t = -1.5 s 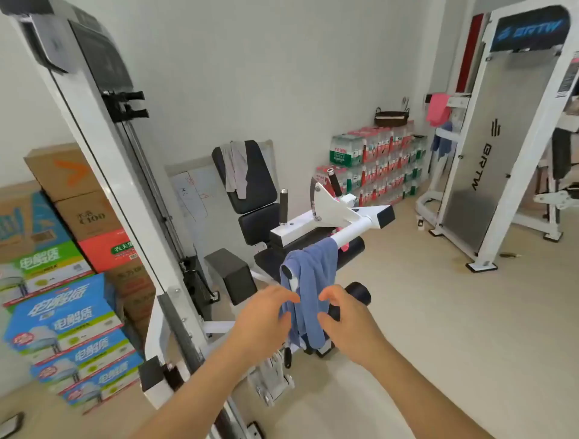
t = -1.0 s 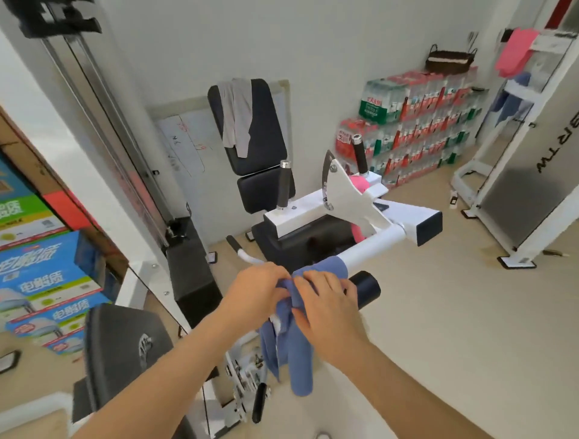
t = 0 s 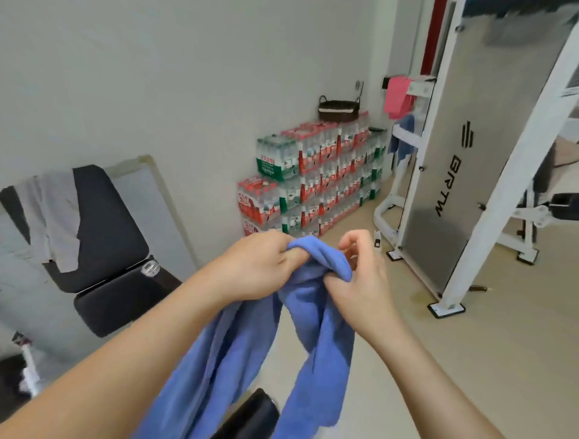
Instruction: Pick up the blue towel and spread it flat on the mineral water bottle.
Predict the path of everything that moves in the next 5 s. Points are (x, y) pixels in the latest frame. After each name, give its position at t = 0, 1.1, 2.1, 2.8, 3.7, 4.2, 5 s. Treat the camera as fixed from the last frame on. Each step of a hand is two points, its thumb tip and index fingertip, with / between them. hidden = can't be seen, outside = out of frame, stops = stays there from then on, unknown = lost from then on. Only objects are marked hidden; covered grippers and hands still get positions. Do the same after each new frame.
blue towel: (303, 312) (347, 141) (301, 111) (292, 125) (293, 125) (301, 126) (313, 127)
left hand: (305, 242)/(286, 261) (327, 131)/(333, 135) (296, 113)/(293, 111) (268, 128)/(266, 127) (284, 141)/(284, 140) (294, 125)/(295, 128) (313, 118)/(311, 122)
right hand: (337, 270)/(341, 249) (331, 134)/(327, 125) (303, 102)/(304, 102) (309, 118)/(312, 116) (320, 128)/(319, 127) (327, 127)/(328, 127) (330, 126)/(328, 127)

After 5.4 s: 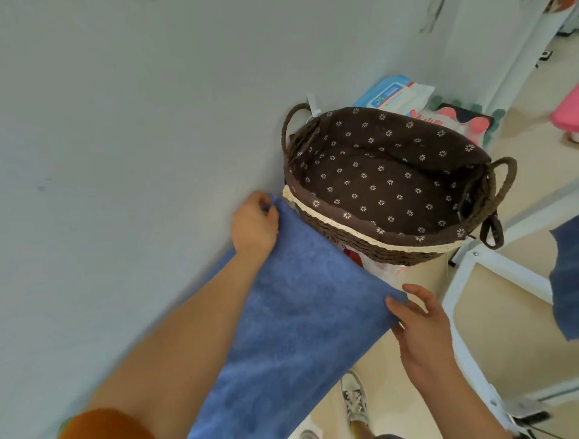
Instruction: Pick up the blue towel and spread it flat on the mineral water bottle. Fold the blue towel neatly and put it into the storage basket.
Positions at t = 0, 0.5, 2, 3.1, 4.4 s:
blue towel: (280, 330) (212, 359) outside outside outside
left hand: (272, 205)/(272, 206) (308, 292)/(294, 262) outside outside outside
right hand: (385, 301)/(398, 285) (318, 314)/(327, 280) outside outside outside

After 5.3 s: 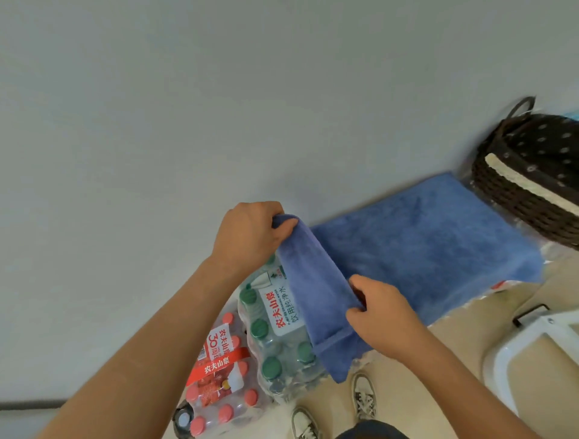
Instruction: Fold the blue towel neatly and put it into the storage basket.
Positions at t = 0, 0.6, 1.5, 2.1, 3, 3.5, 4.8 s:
blue towel: (403, 262) (445, 262) (427, 255) (451, 241) (491, 221) (499, 220) (436, 225)
left hand: (292, 215)/(275, 229) (397, 182)/(387, 187) (423, 212)/(421, 213) (449, 181)/(459, 183) (484, 164)/(497, 158) (489, 160)/(500, 155) (348, 221)/(327, 241)
right hand: (362, 311)/(368, 307) (514, 311)/(520, 313) (446, 176)/(448, 171) (456, 175)/(449, 177) (486, 169)/(481, 151) (495, 161)/(488, 150) (500, 125)/(502, 111)

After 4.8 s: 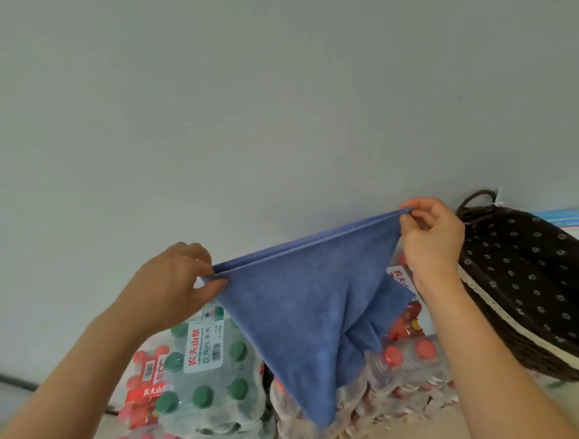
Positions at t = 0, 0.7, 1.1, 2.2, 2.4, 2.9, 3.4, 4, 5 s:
blue towel: (317, 299) (358, 422) (330, 341) (353, 325) (343, 317) (346, 323) (357, 318) (356, 323) (365, 324)
left hand: (227, 278)/(216, 292) (177, 293)/(185, 286) (249, 284)/(251, 289) (336, 318)/(338, 324) (393, 372)/(395, 378) (420, 410)/(426, 392) (435, 356)/(448, 363) (386, 398)/(386, 405) (271, 302)/(278, 293)
right hand: (407, 216)/(404, 205) (560, 256)/(568, 229) (406, 267)/(402, 260) (431, 297)/(427, 297) (463, 357)/(457, 351) (442, 379)/(439, 374) (451, 376)/(453, 351) (476, 370)/(468, 360) (285, 380)/(299, 383)

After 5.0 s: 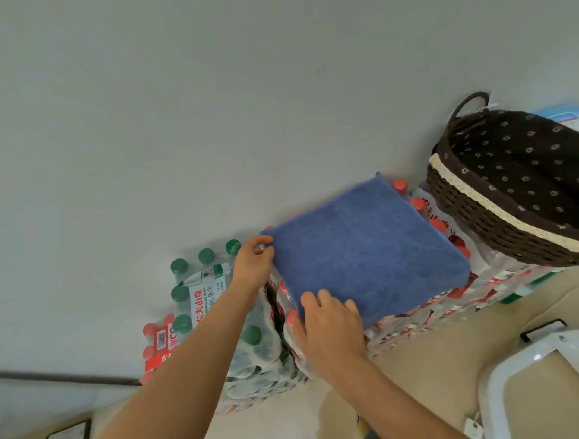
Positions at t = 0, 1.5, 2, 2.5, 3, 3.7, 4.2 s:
blue towel: (366, 253) (361, 244) (374, 251) (385, 232) (389, 235) (382, 217) (318, 260)
left hand: (268, 251)/(274, 242) (296, 197)/(297, 192) (339, 186)/(348, 183) (360, 168)/(366, 162) (368, 167)/(377, 162) (333, 183)/(323, 186) (288, 181)/(283, 182)
right hand: (296, 320)/(310, 320) (355, 282)/(350, 282) (353, 181)/(367, 198) (361, 166)/(352, 171) (373, 165)/(364, 164) (384, 133)/(380, 133) (279, 170)/(286, 165)

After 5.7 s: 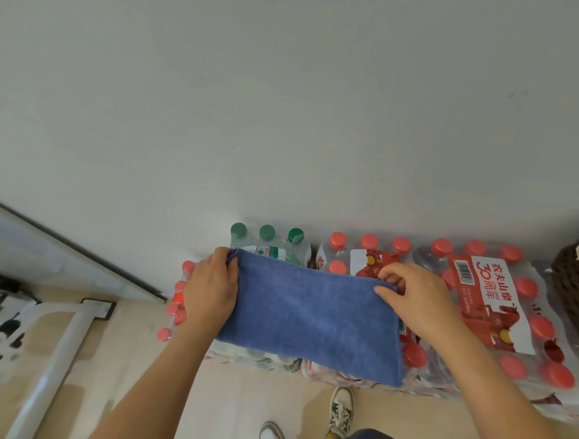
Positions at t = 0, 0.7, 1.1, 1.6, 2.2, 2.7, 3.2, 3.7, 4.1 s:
blue towel: (312, 317) (311, 316) (307, 316) (331, 302) (416, 283) (422, 289) stops
left hand: (231, 255)/(229, 255) (235, 257)/(230, 255) (234, 264)/(237, 268) (246, 260)/(242, 263) (310, 308)/(338, 299) (360, 311)/(368, 316) (382, 320)/(377, 318) (381, 315)/(381, 317) (383, 335)/(385, 321)
right hand: (377, 288)/(376, 282) (381, 294)/(382, 290) (382, 300)/(383, 295) (418, 277)/(407, 274) (534, 352)/(517, 329) (525, 335)/(527, 323) (523, 344)/(516, 329) (539, 350)/(537, 338) (536, 355)/(529, 342)

